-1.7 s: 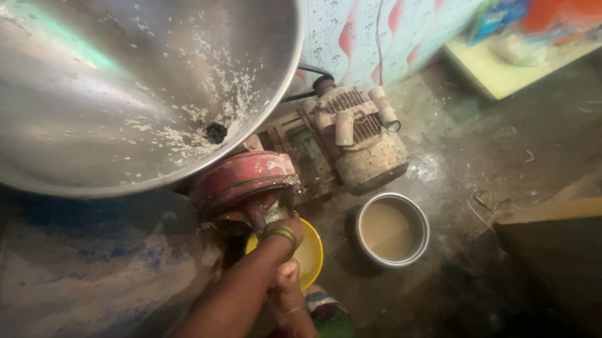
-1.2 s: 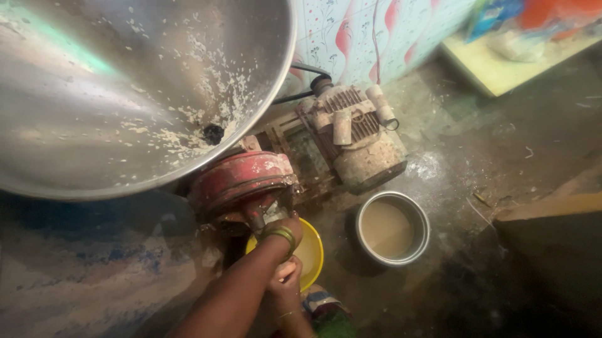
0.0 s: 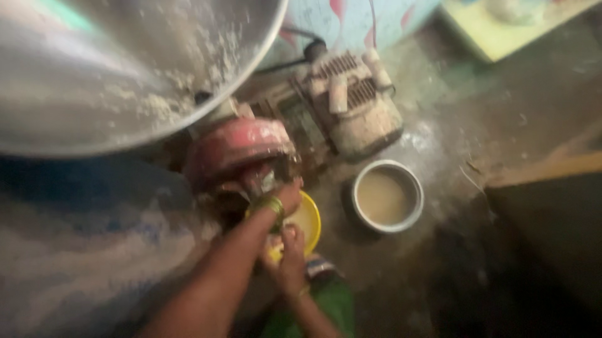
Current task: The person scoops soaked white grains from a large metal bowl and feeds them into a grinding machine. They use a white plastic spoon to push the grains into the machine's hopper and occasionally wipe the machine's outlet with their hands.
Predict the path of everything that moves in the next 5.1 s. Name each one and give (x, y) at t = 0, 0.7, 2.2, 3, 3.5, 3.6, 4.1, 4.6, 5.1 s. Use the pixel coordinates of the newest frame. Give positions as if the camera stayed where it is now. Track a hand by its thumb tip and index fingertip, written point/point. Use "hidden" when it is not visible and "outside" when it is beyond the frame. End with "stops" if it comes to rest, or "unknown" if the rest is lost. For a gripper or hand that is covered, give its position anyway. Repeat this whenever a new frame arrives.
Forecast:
orange grinder locking lever: (287, 190) (286, 190) (278, 201) (278, 201) (282, 195) (280, 199) (276, 198) (274, 196) (268, 191)
left hand: (297, 192)/(299, 184) (297, 192)/(303, 187) (335, 238)/(340, 224) (331, 227)/(324, 228) (299, 206)/(297, 190) (297, 205)/(296, 201) (293, 200)/(291, 204) (293, 197)/(293, 200) (287, 191)/(291, 184)
right hand: (263, 247)/(282, 223) (263, 245)/(288, 221) (315, 238)/(324, 220) (319, 252)/(327, 215) (267, 248)/(290, 223) (270, 238)/(291, 220) (272, 232)/(297, 218) (272, 229)/(276, 229) (282, 224)/(273, 226)

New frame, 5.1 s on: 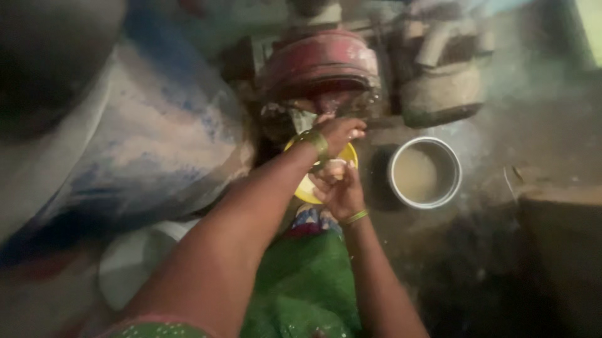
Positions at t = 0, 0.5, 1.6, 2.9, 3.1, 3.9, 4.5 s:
right hand: (347, 163)/(333, 162) (334, 169)/(347, 159) (319, 173)/(352, 161) (341, 172)/(361, 165) (331, 172)/(356, 163) (325, 175)/(357, 164) (354, 168)/(337, 169)

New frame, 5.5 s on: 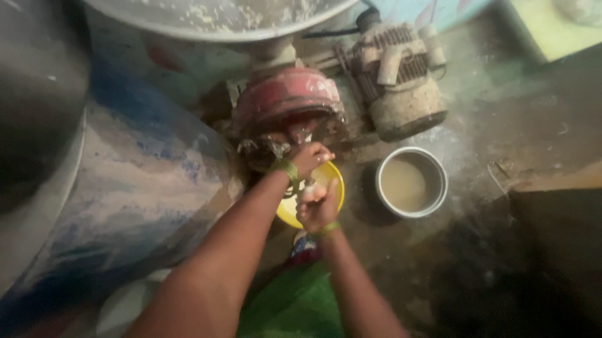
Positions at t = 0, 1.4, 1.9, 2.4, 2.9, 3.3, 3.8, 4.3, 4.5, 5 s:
orange grinder locking lever: (310, 153) (318, 160) (321, 157) (316, 155) (319, 159) (321, 160) (306, 166) (299, 172) (310, 164) (301, 182)
left hand: (330, 157)/(329, 157) (330, 173)/(331, 166) (337, 162)/(334, 164) (336, 159)/(336, 162) (338, 162)/(337, 165) (339, 163)/(338, 166) (327, 179)/(320, 172) (336, 179)/(337, 165) (341, 173)/(348, 153) (269, 156)/(253, 128)
right hand: (325, 187)/(318, 183) (322, 186)/(329, 184) (317, 192)/(318, 187) (332, 184)/(313, 186) (317, 188)/(312, 192) (301, 194)/(326, 187) (289, 207)/(326, 187) (321, 219)/(341, 192) (336, 209)/(339, 184) (293, 179)/(288, 162)

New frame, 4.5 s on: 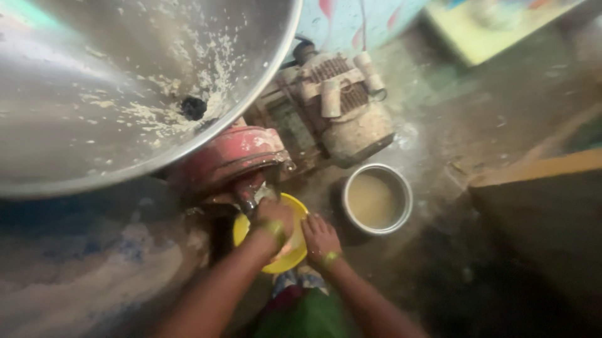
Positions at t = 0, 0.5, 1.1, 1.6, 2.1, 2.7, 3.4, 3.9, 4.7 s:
long-handled steel spoon: hidden hidden hidden hidden outside outside outside hidden (40, 29)
orange grinder locking lever: (266, 212) (261, 243) stops
left hand: (299, 219)/(301, 197) (215, 234)/(189, 213) (243, 166)/(230, 142) (242, 212)/(236, 181) outside (0, 126)/outside outside outside outside
right hand: (304, 248)/(301, 222) (255, 226)/(246, 209) (252, 248)/(250, 225) (333, 201)/(336, 193) outside outside outside unknown

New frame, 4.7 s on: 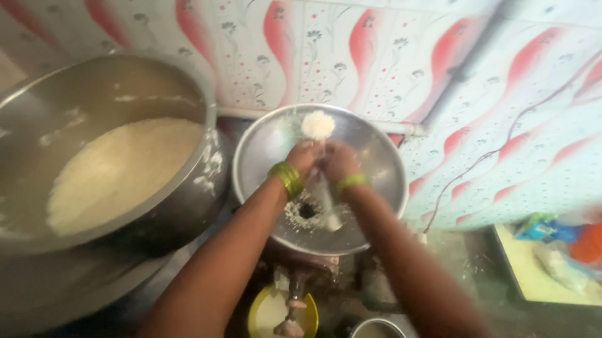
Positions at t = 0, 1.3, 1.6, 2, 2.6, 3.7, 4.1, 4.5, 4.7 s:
long-handled steel spoon: (325, 169) (301, 182) (301, 182) (302, 181) (301, 179) (296, 188) (302, 181) (299, 177) (299, 176)
left hand: (322, 141)/(330, 146) (315, 157)/(320, 164) (316, 157)/(320, 164) (315, 156)/(320, 163) (311, 152)/(320, 159) (312, 158)/(314, 166) (309, 154)/(315, 158) (306, 150)/(312, 153) (308, 149)/(313, 152)
right hand: (320, 156)/(313, 155) (343, 144)/(347, 137) (339, 146)/(344, 138) (337, 147)/(342, 143) (341, 150)/(342, 146) (322, 158)/(322, 152) (340, 159)/(338, 148) (339, 152)/(339, 146) (335, 153)/(337, 150)

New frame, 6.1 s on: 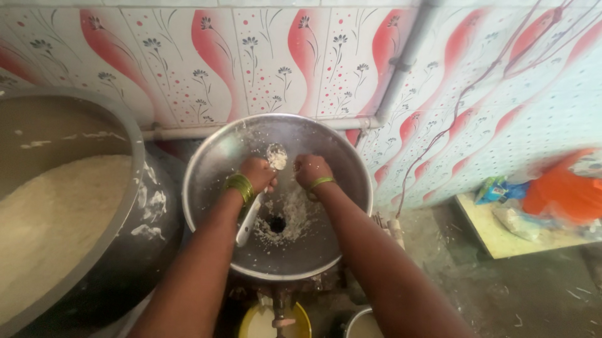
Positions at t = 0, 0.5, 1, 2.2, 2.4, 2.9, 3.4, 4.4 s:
long-handled steel spoon: (260, 195) (263, 202) (266, 184) (338, 158) (229, 81) (67, 183) (25, 255) (272, 193)
left hand: (276, 170)/(275, 179) (286, 185)/(279, 186) (272, 162)/(272, 165) (251, 181)/(255, 169) (254, 183)/(255, 171) (258, 189)/(260, 179) (260, 175)/(262, 170) (269, 173)/(274, 175)
right hand: (301, 169)/(297, 167) (295, 163)/(291, 153) (297, 172)/(297, 170) (312, 167)/(315, 164) (244, 95)/(249, 91) (69, 229)/(60, 222) (46, 245)/(58, 252) (282, 184)/(286, 190)

